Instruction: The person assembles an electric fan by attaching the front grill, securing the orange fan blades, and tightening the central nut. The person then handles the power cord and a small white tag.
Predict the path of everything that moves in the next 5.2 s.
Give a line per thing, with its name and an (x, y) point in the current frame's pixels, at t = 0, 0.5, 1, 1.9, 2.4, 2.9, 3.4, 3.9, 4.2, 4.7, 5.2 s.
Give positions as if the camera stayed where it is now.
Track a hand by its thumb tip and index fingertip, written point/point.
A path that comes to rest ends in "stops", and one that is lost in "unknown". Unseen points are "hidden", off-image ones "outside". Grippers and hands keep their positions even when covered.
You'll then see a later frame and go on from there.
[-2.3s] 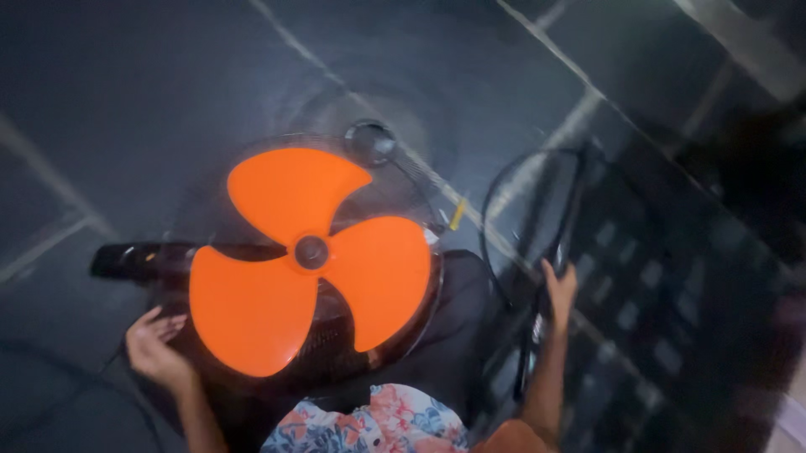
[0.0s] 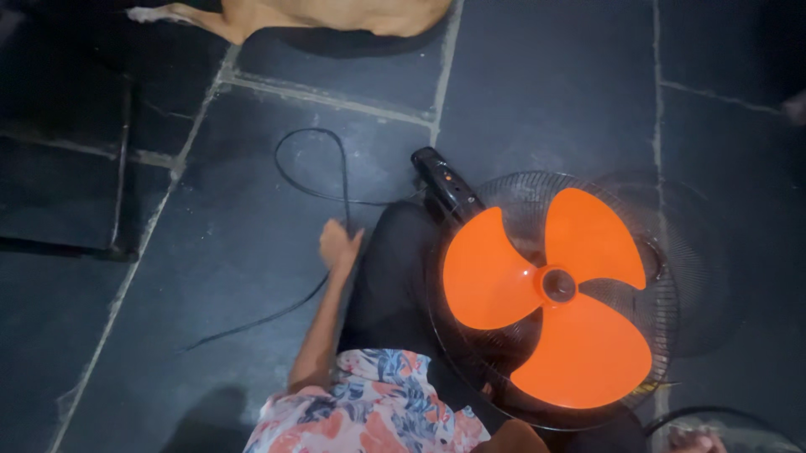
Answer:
black power cord: (344, 189) (355, 195) (392, 170) (369, 151) (395, 168) (364, 177) (366, 238) (365, 270) (374, 269) (407, 289) (452, 313)
left hand: (360, 228)/(338, 223) (329, 271)/(324, 271) (390, 223)/(406, 215) (391, 176)/(390, 167) (429, 203)/(415, 188) (386, 200)/(383, 191) (389, 274)/(394, 289) (604, 341)/(601, 331) (606, 352)/(602, 341) (593, 350)/(590, 341) (578, 354)/(579, 352)
right hand: (710, 432)/(716, 434) (639, 362)/(639, 355) (484, 326)/(485, 307) (528, 354)/(523, 343) (493, 356)/(513, 328) (531, 353)/(527, 349) (612, 369)/(618, 371) (607, 350)/(616, 350) (602, 353)/(610, 353) (602, 352)/(603, 357) (590, 366)/(585, 361)

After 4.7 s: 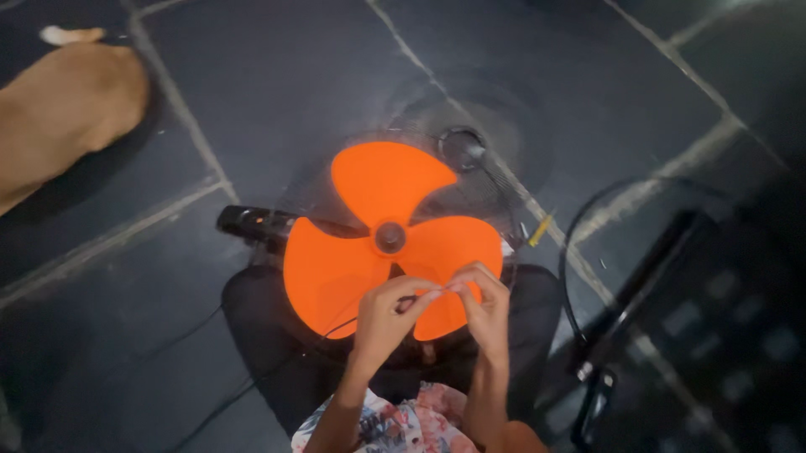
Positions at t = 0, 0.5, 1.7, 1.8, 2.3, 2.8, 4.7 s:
black power cord: (233, 399) (293, 377) (225, 419) (226, 419) (236, 414) (280, 392) (197, 435)
left hand: (434, 294)/(429, 288) (436, 301)/(437, 296) (439, 296)/(439, 293) (440, 297)/(439, 293) (443, 301)/(440, 294) (437, 286)/(437, 282) (407, 271)/(402, 268)
right hand: (452, 282)/(453, 286) (455, 298)/(450, 297) (455, 294)/(457, 290) (456, 295)/(457, 291) (458, 294)/(459, 289) (554, 250)/(558, 245) (522, 233)/(520, 240)

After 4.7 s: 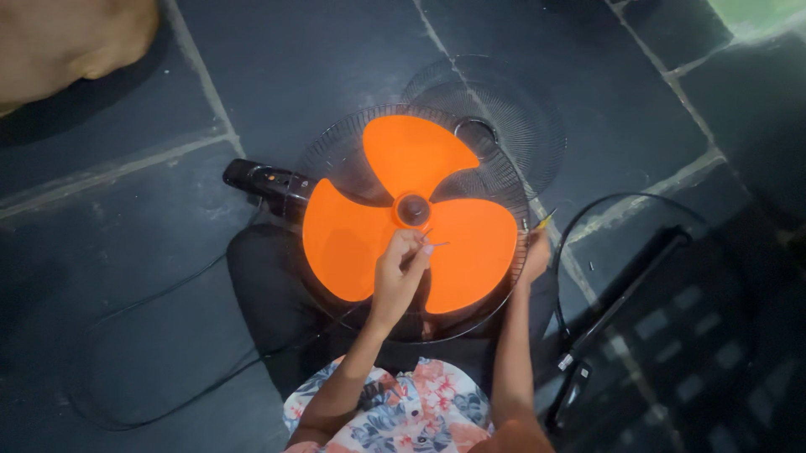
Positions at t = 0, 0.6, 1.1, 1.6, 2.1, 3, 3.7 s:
black power cord: (208, 390) (236, 395) (235, 394) (277, 380) (332, 359) (322, 360) (314, 360)
small white plug piece: hidden (472, 251) (456, 261) stops
left hand: (428, 250)/(423, 246) (429, 259)/(426, 255) (434, 268)/(430, 261) (440, 270)/(439, 259) (460, 283)/(454, 274) (457, 277)/(453, 267) (443, 272)/(440, 263)
right hand: (529, 228)/(527, 234) (472, 267)/(478, 264) (489, 282)/(497, 274) (553, 242)/(555, 240) (519, 224)/(521, 222) (513, 229)/(517, 230) (508, 225)/(513, 225)

